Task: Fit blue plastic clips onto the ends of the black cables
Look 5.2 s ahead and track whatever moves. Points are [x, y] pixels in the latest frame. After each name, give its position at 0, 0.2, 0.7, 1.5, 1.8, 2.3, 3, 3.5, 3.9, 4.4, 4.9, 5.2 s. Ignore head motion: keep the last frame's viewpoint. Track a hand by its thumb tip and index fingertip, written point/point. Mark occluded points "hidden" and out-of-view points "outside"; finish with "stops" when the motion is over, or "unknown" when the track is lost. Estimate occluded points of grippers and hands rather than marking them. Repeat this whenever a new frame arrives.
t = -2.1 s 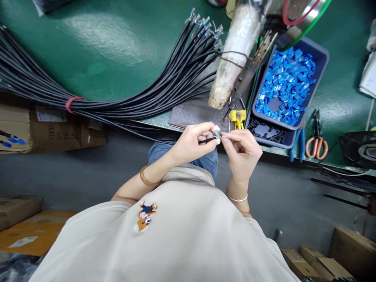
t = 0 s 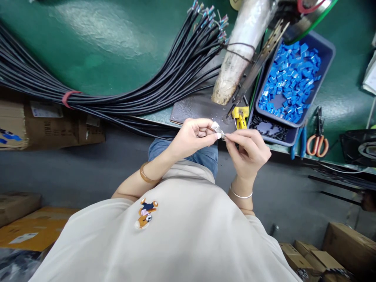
black cable: [144, 134] [144, 134] [144, 134] [136, 132] [133, 135] [143, 134] [149, 132] [149, 130] stops
blue plastic clip: hidden hidden hidden hidden hidden [248, 132] [227, 121] [227, 119] stops
thin metal pick: hidden hidden hidden [299, 96] [281, 103] [244, 117] [230, 130] [230, 128] [230, 127] stops
left hand: [224, 139]/[218, 138] [224, 140]/[217, 140] [220, 139]/[216, 141] [201, 149]/[197, 148] [212, 128]/[209, 126] [222, 130]/[219, 129] [223, 126]/[220, 130] [225, 124]/[220, 129] [225, 122]/[221, 128] stops
right hand: [227, 139]/[225, 136] [226, 139]/[222, 136] [225, 139]/[224, 139] [293, 115]/[297, 119] [284, 107]/[290, 110] [252, 132]/[257, 136] [229, 132]/[230, 136] [229, 131]/[231, 135] [230, 131]/[230, 135] stops

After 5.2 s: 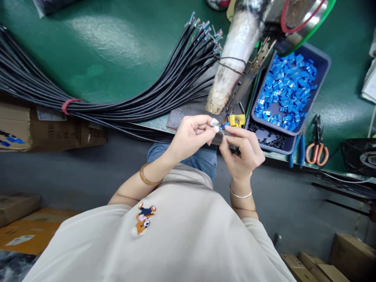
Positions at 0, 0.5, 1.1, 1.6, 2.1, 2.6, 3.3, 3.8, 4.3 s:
blue plastic clip: [223, 127] [225, 128] [221, 133] [223, 129] [224, 129] [223, 133] [220, 141] [219, 138] [220, 135]
left hand: [221, 131]/[217, 135] [217, 134]/[214, 134] [217, 136]/[213, 137] [218, 133]/[215, 133] [219, 131]/[216, 130] [216, 135]/[214, 134] [217, 142]/[212, 141] [216, 139]/[213, 138] [216, 136]/[214, 134]

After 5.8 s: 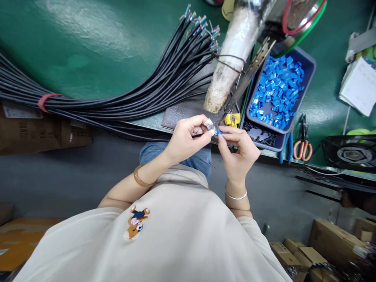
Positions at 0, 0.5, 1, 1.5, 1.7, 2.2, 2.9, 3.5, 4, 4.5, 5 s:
black cable: [136, 136] [139, 134] [142, 133] [141, 134] [141, 133] [136, 136] [137, 146] [137, 137] [136, 136] [131, 137] [130, 136]
blue plastic clip: [219, 132] [220, 128] [221, 128] [221, 127] [220, 128] [225, 150] [220, 148] [221, 140] [222, 134] [221, 138] [217, 134]
thin metal pick: hidden hidden hidden hidden hidden [235, 133] [233, 121] hidden hidden hidden hidden
left hand: [215, 134]/[211, 134] [216, 128]/[213, 131] [215, 127]/[213, 130] [215, 128]/[212, 131] [214, 128]/[211, 131] [212, 150]/[208, 154] [210, 155]/[205, 157] [213, 145]/[210, 149] [213, 142]/[208, 145] [215, 145]/[207, 147] [211, 140]/[201, 144]
right hand: [221, 138]/[221, 139] [221, 135]/[220, 138] [221, 136]/[220, 138] [221, 134]/[221, 136] [220, 136]/[220, 139] [240, 142]/[243, 144] [221, 140]/[224, 143] [218, 144]/[218, 142] [218, 142]/[218, 142] [226, 142]/[227, 137] [216, 147]/[212, 137]

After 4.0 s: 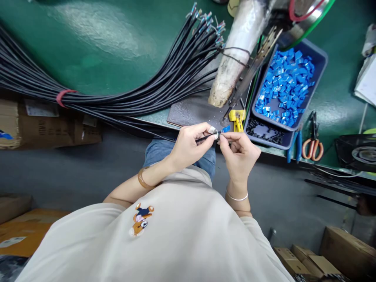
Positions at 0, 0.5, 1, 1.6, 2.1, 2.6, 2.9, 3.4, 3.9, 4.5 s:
blue plastic clip: [226, 129] [225, 133] [221, 128] [225, 128] [225, 134] [224, 131] [222, 124] [227, 120] stops
thin metal pick: hidden hidden hidden [236, 129] [231, 130] [226, 131] [223, 131] [225, 126] stops
left hand: [217, 137]/[212, 140] [219, 140]/[211, 141] [215, 135]/[205, 139] [216, 135]/[211, 139] [218, 141]/[215, 144] [218, 136]/[218, 137] [217, 126]/[215, 130] [220, 120]/[218, 126] stops
right hand: [222, 137]/[222, 137] [230, 137]/[231, 131] [220, 143]/[216, 133] [234, 138]/[230, 137] [220, 141]/[220, 145] [236, 139]/[238, 135] [224, 137]/[224, 138] [228, 132]/[228, 133] stops

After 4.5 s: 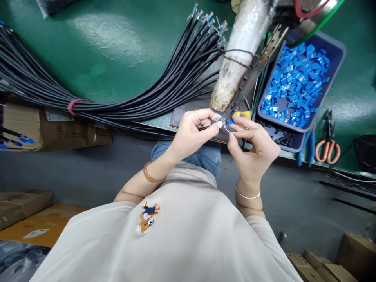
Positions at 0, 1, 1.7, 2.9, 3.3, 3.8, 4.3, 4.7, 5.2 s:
blue plastic clip: [230, 122] [228, 124] [222, 138] [229, 124] [231, 123] [229, 125] [228, 126] [229, 128] [229, 124]
left hand: [223, 124]/[219, 130] [222, 127]/[218, 132] [224, 143]/[215, 144] [222, 125]/[218, 132] [222, 124]/[219, 131] [221, 127]/[217, 133] [222, 128]/[217, 134] [222, 130]/[218, 135] [222, 125]/[218, 133]

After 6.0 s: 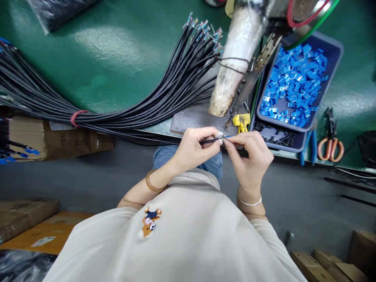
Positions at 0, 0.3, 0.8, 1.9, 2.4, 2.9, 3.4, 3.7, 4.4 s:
black cable: [146, 139] [145, 140] [146, 142] [147, 142] [147, 142] [148, 142] [153, 142] stops
right hand: [228, 142]/[228, 142] [229, 143]/[229, 145] [228, 142]/[228, 142] [242, 143]/[243, 145] [226, 145]/[226, 146] [249, 142]/[249, 144] [230, 143]/[229, 145] [230, 145]/[228, 148] [230, 145]/[229, 148]

